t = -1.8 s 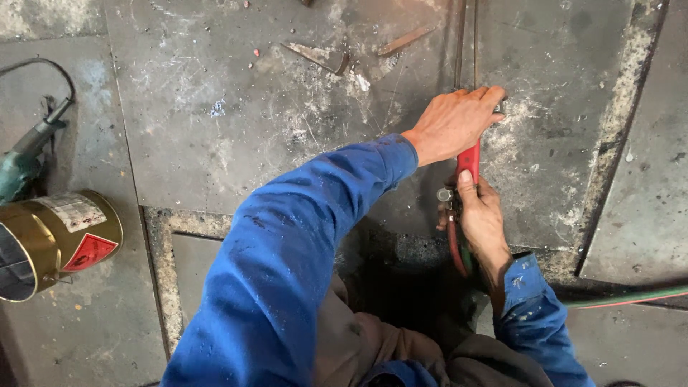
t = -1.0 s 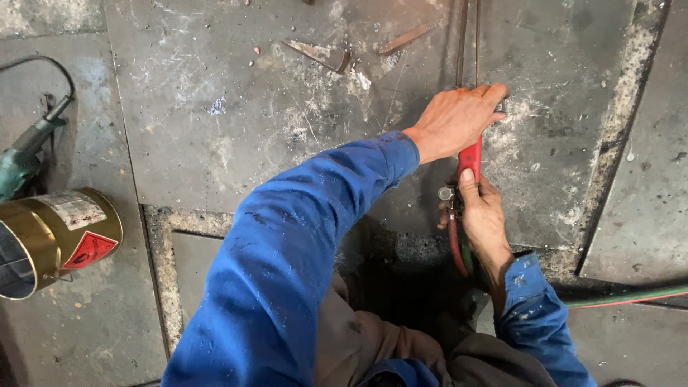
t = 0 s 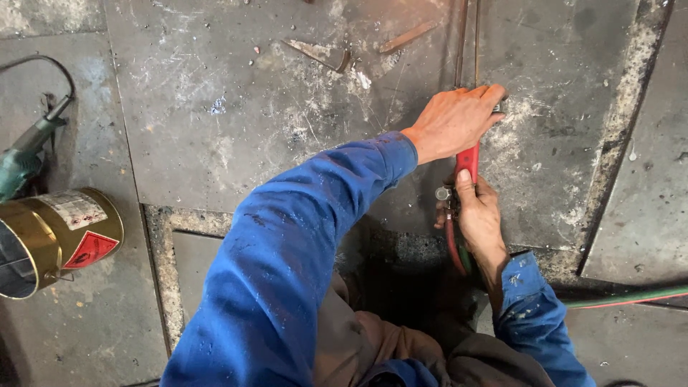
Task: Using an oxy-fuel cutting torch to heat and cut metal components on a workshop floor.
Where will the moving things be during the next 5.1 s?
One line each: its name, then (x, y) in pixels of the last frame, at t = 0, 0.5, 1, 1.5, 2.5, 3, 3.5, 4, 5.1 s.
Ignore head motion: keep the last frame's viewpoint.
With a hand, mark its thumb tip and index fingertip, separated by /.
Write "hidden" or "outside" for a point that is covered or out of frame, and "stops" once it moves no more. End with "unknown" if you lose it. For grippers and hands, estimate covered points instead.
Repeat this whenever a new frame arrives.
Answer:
left hand: (501, 116)/(490, 99) (502, 118)/(490, 97) (503, 118)/(494, 96) (502, 119)/(493, 103) (500, 121)/(491, 102) (499, 121)/(495, 102) (452, 212)/(451, 186) (449, 210)/(444, 186) (465, 132)/(462, 136)

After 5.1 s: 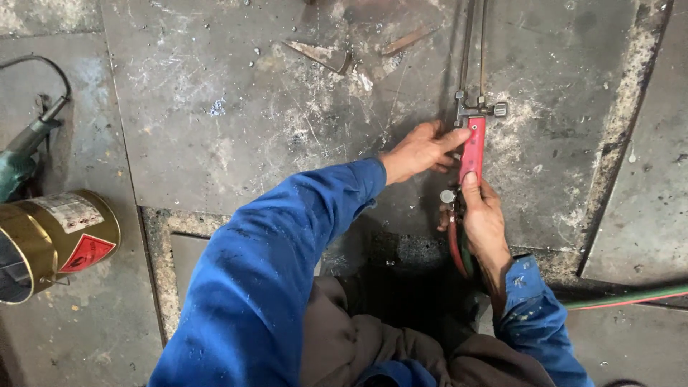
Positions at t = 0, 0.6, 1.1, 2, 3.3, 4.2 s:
left hand: (463, 133)/(461, 137) (468, 186)/(436, 174) (455, 207)/(440, 189) (474, 151)/(465, 129) (510, 121)/(500, 105) (511, 122)/(501, 105)

